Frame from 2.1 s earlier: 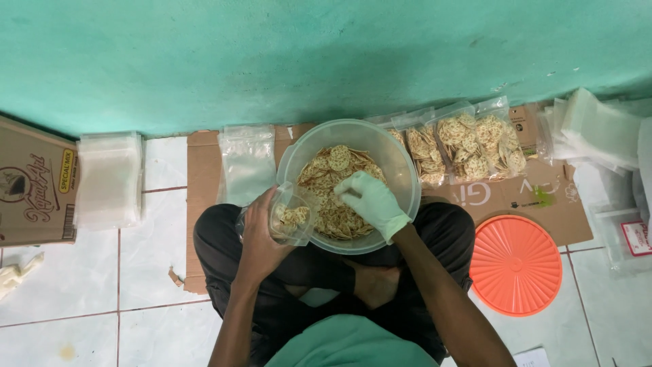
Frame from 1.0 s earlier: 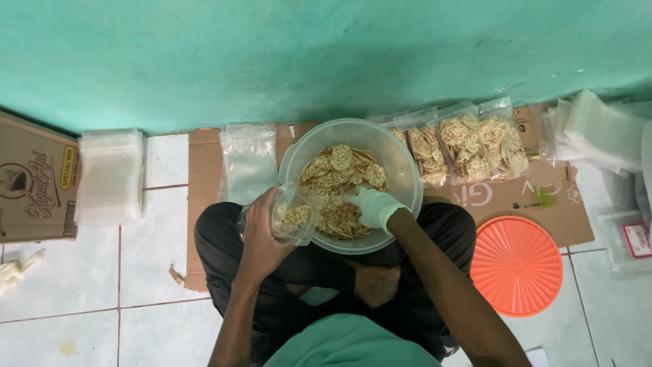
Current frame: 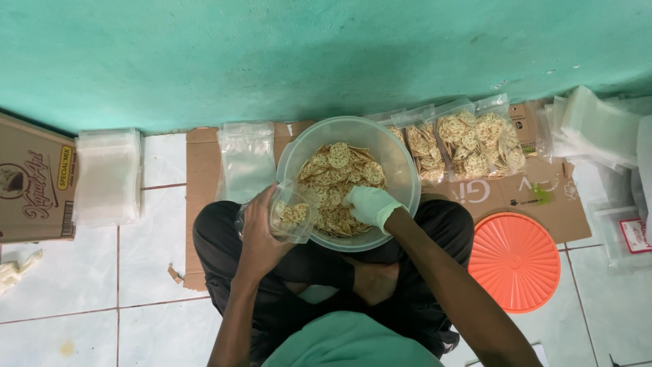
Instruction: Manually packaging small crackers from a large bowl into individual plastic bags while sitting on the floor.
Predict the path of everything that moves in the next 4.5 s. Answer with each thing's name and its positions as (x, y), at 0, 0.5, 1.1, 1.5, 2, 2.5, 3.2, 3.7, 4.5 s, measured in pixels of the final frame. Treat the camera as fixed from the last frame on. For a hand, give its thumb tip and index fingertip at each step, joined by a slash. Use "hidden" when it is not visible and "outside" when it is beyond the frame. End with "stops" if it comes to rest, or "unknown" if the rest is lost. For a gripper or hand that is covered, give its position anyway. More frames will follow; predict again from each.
round speckled cracker: hidden (341, 189) (291, 213) hidden hidden hidden hidden hidden hidden
round speckled cracker: hidden hidden hidden hidden hidden hidden (344, 175) (330, 174) (280, 219)
right hand: (349, 208)/(345, 203) (344, 195)/(339, 179) (292, 221)/(286, 207) (359, 168)/(357, 161) (367, 206)/(365, 178) (368, 194)/(366, 177) (350, 176)/(349, 167) (346, 179)/(343, 158) (281, 217)/(277, 208)

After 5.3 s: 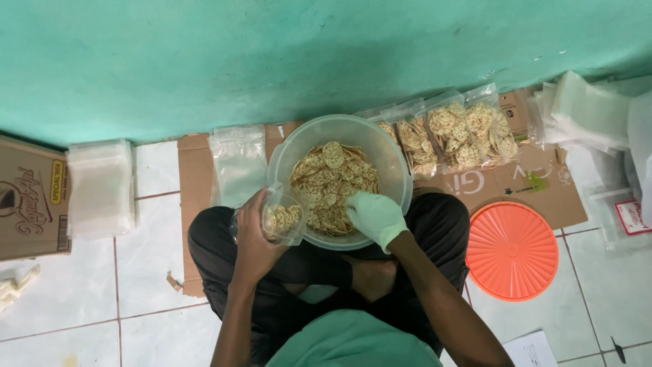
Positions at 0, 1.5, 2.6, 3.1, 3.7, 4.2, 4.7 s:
clear plastic bag partly filled with crackers: (282, 216) (282, 216) (278, 218) (272, 219) (268, 225) (272, 229) (269, 230)
round speckled cracker: hidden (342, 213) (299, 204) (275, 221) (274, 225) (273, 228) (272, 231)
right hand: (348, 211)/(349, 204) (347, 208)/(347, 204) (312, 205)/(304, 186) (285, 235)/(278, 225) (272, 232)/(275, 228) (279, 226)/(276, 223) (281, 222)/(283, 220)

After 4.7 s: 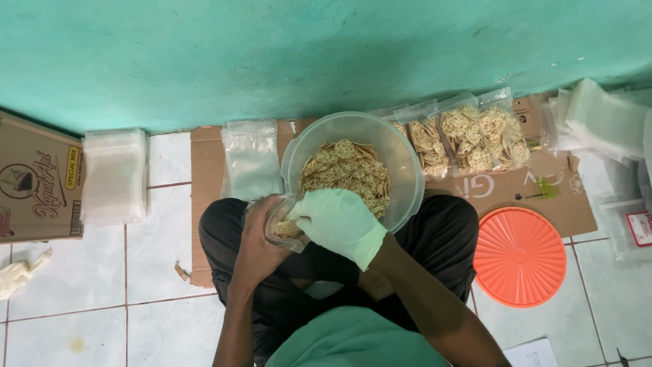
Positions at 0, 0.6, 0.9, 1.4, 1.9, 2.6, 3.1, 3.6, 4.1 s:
clear plastic bag partly filled with crackers: (283, 224) (282, 217) (290, 209) stops
round speckled cracker: hidden hidden hidden hidden hidden hidden hidden (357, 196) (315, 197)
left hand: (308, 238)/(280, 193) (304, 231)/(281, 186) (306, 226)/(277, 179) stops
right hand: (295, 217)/(297, 215) (290, 222)/(283, 217) (356, 174)/(349, 164) (358, 169)/(343, 147) (365, 190)/(357, 170) (365, 195)/(356, 176) (357, 203)/(359, 195) (358, 193)/(357, 184) (332, 199)/(323, 188)

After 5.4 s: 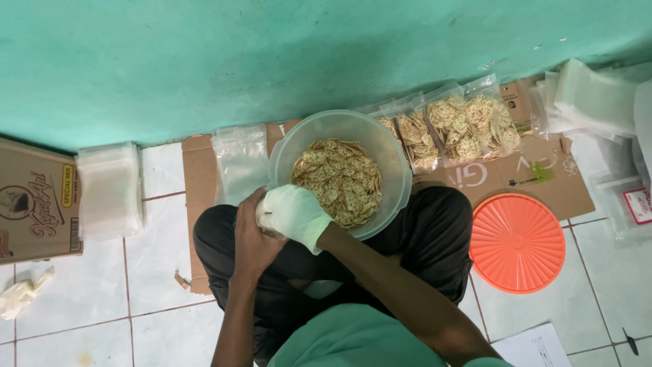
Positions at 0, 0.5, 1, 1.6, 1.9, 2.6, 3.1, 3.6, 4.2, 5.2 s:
clear plastic bag partly filled with crackers: (265, 223) (278, 212) (279, 214) (280, 212) (281, 211) (280, 212) (282, 213) (283, 215) (278, 221) (282, 212)
round speckled cracker: hidden hidden hidden hidden hidden hidden (354, 157) (309, 193) (278, 219) hidden
left hand: (295, 222)/(265, 187) (296, 226)/(262, 184) (298, 227)/(265, 186) (299, 225)/(265, 184) (299, 225)/(265, 186) (298, 226)/(264, 186) (297, 227)/(265, 185) (299, 228)/(267, 188) (303, 237)/(274, 194) (301, 228)/(267, 185)
right hand: (248, 220)/(249, 209) (327, 173)/(323, 165) (356, 217)/(353, 206) (352, 202)/(336, 169) (350, 200)/(334, 160) (341, 171)/(335, 158) (351, 160)/(352, 140) (322, 190)/(317, 180) (285, 239)/(287, 235) (329, 192)/(318, 191)

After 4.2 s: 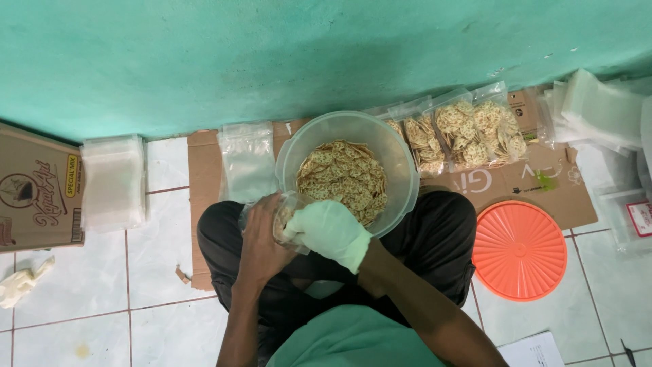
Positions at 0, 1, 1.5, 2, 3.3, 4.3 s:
round speckled cracker: hidden hidden hidden (324, 187) (319, 183) (284, 215)
left hand: (309, 237)/(281, 194) (307, 228)/(274, 184) (305, 226)/(273, 183) (305, 227)/(273, 184) (304, 228)/(272, 185) (307, 232)/(275, 190)
right hand: (291, 239)/(292, 235) (334, 192)/(323, 191) (324, 197)/(311, 183) (327, 185)/(326, 186) (326, 181)/(325, 166) (292, 235)/(288, 234)

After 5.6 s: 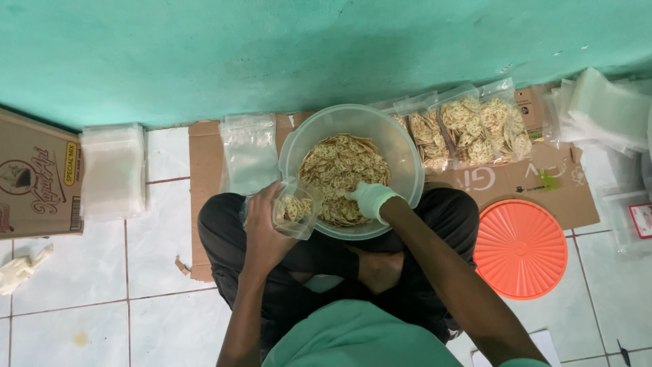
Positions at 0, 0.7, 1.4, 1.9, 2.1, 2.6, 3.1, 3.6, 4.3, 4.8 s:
clear plastic bag partly filled with crackers: (294, 209) (294, 209) (295, 207) (295, 208) (295, 208) (285, 218) (283, 217) (275, 211) (294, 211) (295, 212)
round speckled cracker: hidden hidden (350, 162) (342, 157) (339, 157) (298, 213) (287, 218) hidden hidden hidden
left hand: (313, 224)/(281, 179) (311, 224)/(282, 181) (312, 225)/(283, 181) (311, 226)/(282, 181) (312, 226)/(282, 181) (314, 234)/(287, 189) (316, 236)/(290, 194) (315, 236)/(292, 196) (310, 228)/(285, 183) (309, 231)/(283, 184)
right hand: (362, 207)/(347, 197) (345, 187)/(350, 161) (336, 172)/(346, 144) (342, 161)/(348, 149) (339, 168)/(348, 155) (311, 218)/(306, 207) (289, 211)/(286, 211) (286, 216)/(286, 218) (337, 190)/(331, 157) (331, 189)/(330, 163)

